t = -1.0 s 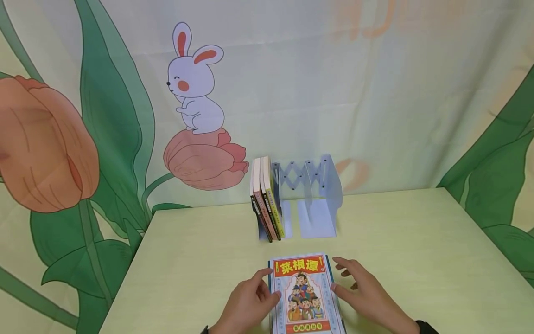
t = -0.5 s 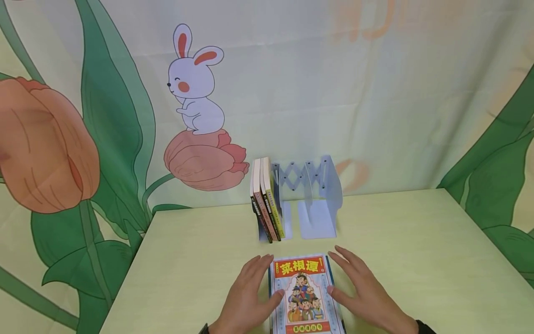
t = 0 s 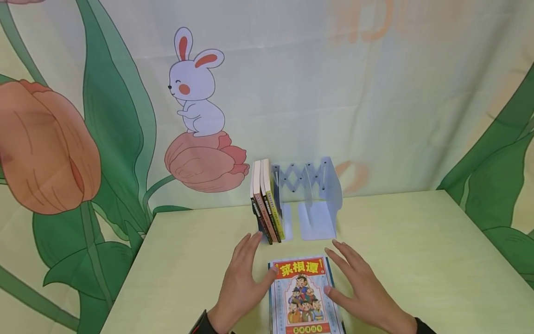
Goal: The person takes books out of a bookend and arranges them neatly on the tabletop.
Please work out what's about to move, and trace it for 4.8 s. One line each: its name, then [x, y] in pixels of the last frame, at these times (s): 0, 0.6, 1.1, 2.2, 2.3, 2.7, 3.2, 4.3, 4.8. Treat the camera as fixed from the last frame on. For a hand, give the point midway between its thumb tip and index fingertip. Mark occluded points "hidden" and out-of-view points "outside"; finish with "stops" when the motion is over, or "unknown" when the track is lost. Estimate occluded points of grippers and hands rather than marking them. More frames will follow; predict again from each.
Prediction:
left hand: [263, 240] [254, 218] [248, 209] [250, 205] [251, 204] [252, 203] [251, 202] [250, 195] [251, 192]
right hand: [313, 257] [311, 256] [306, 250] [298, 243] [297, 243] [296, 242] stops

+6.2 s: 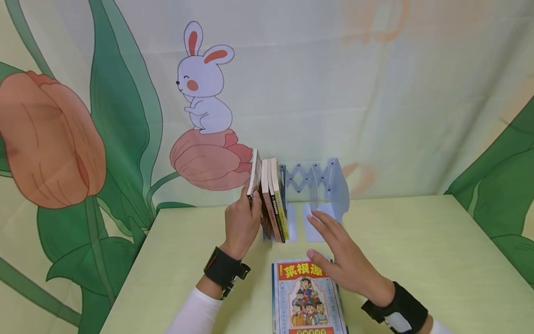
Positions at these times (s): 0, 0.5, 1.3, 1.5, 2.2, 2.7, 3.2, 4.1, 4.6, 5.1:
Sherlock Holmes book with dark illustrated cover: [257, 193] [255, 186] [250, 180] [248, 178] [247, 175] [259, 177] [264, 184] [284, 209] [290, 217] [292, 223]
left hand: [249, 183] [245, 181] [236, 180] [233, 180] [229, 180] [233, 183] [239, 188] [254, 203] [258, 210] [257, 213]
right hand: [298, 227] [299, 222] [297, 216] [297, 215] [294, 208] [296, 205] [300, 200] [304, 195] [306, 198] [309, 202]

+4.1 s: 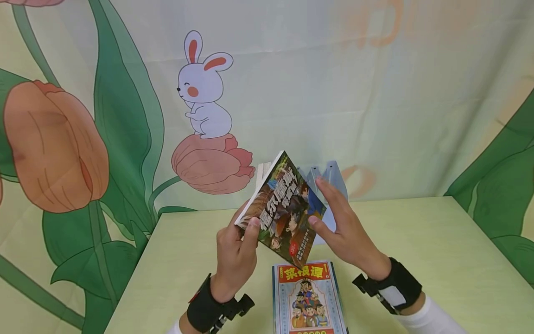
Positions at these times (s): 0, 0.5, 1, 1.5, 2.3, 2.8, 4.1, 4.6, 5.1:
Sherlock Holmes book with dark illustrated cover: [283, 211] [289, 218] [291, 225] [292, 231] [295, 240] [297, 246] [306, 249] [309, 260] [311, 276]
left hand: [253, 205] [257, 212] [257, 215] [254, 215] [255, 214] [259, 215] [273, 236] [269, 236] [271, 245]
right hand: [303, 196] [305, 200] [308, 204] [310, 205] [309, 212] [314, 217] [321, 226] [322, 236] [324, 248]

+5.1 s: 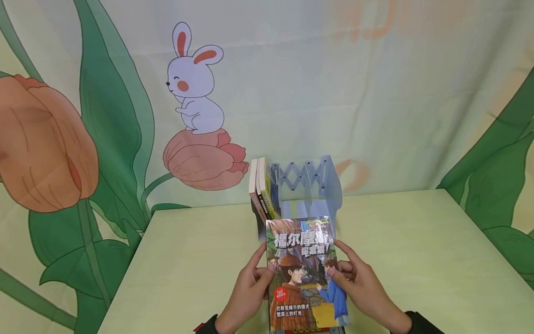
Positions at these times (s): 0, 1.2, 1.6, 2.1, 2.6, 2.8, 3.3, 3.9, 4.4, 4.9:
Sherlock Holmes book with dark illustrated cover: [305, 271] [304, 293] [304, 298] [303, 301] stops
left hand: [265, 242] [269, 263] [268, 268] [268, 270] [269, 271] [269, 272] [268, 272] [265, 264] [268, 257] [261, 240]
right hand: [318, 244] [315, 264] [314, 267] [313, 269] [313, 269] [313, 270] [315, 271] [320, 257] [319, 253] [315, 254]

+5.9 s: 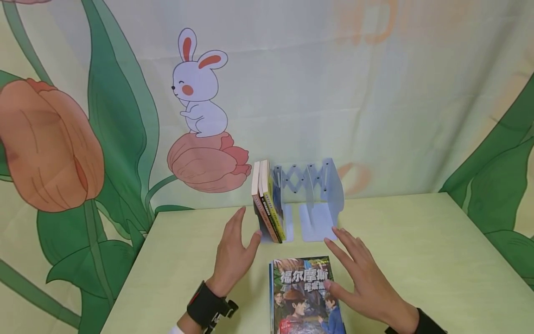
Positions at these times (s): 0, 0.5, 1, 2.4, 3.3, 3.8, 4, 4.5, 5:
left hand: [248, 213] [246, 201] [248, 195] [254, 190] [261, 196] [262, 200] [261, 201] [258, 199] [257, 198]
right hand: [314, 250] [310, 248] [308, 248] [300, 245] stops

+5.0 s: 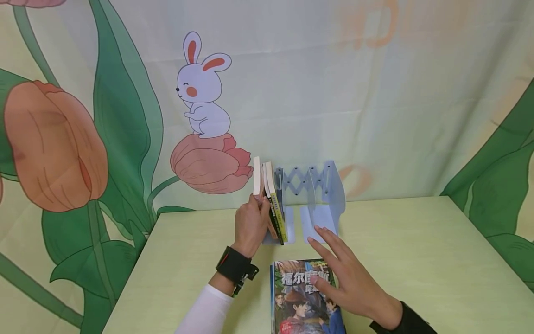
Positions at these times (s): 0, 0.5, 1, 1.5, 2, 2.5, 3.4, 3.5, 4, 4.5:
thick book with pink spine: [261, 201] [259, 198] [257, 192] [254, 188] [252, 184] [249, 181] [247, 174] [247, 174] [246, 171] [243, 168]
left hand: [259, 199] [257, 197] [254, 196] [251, 197] [249, 195] [245, 194] [242, 187] [242, 187] [240, 186] [238, 182]

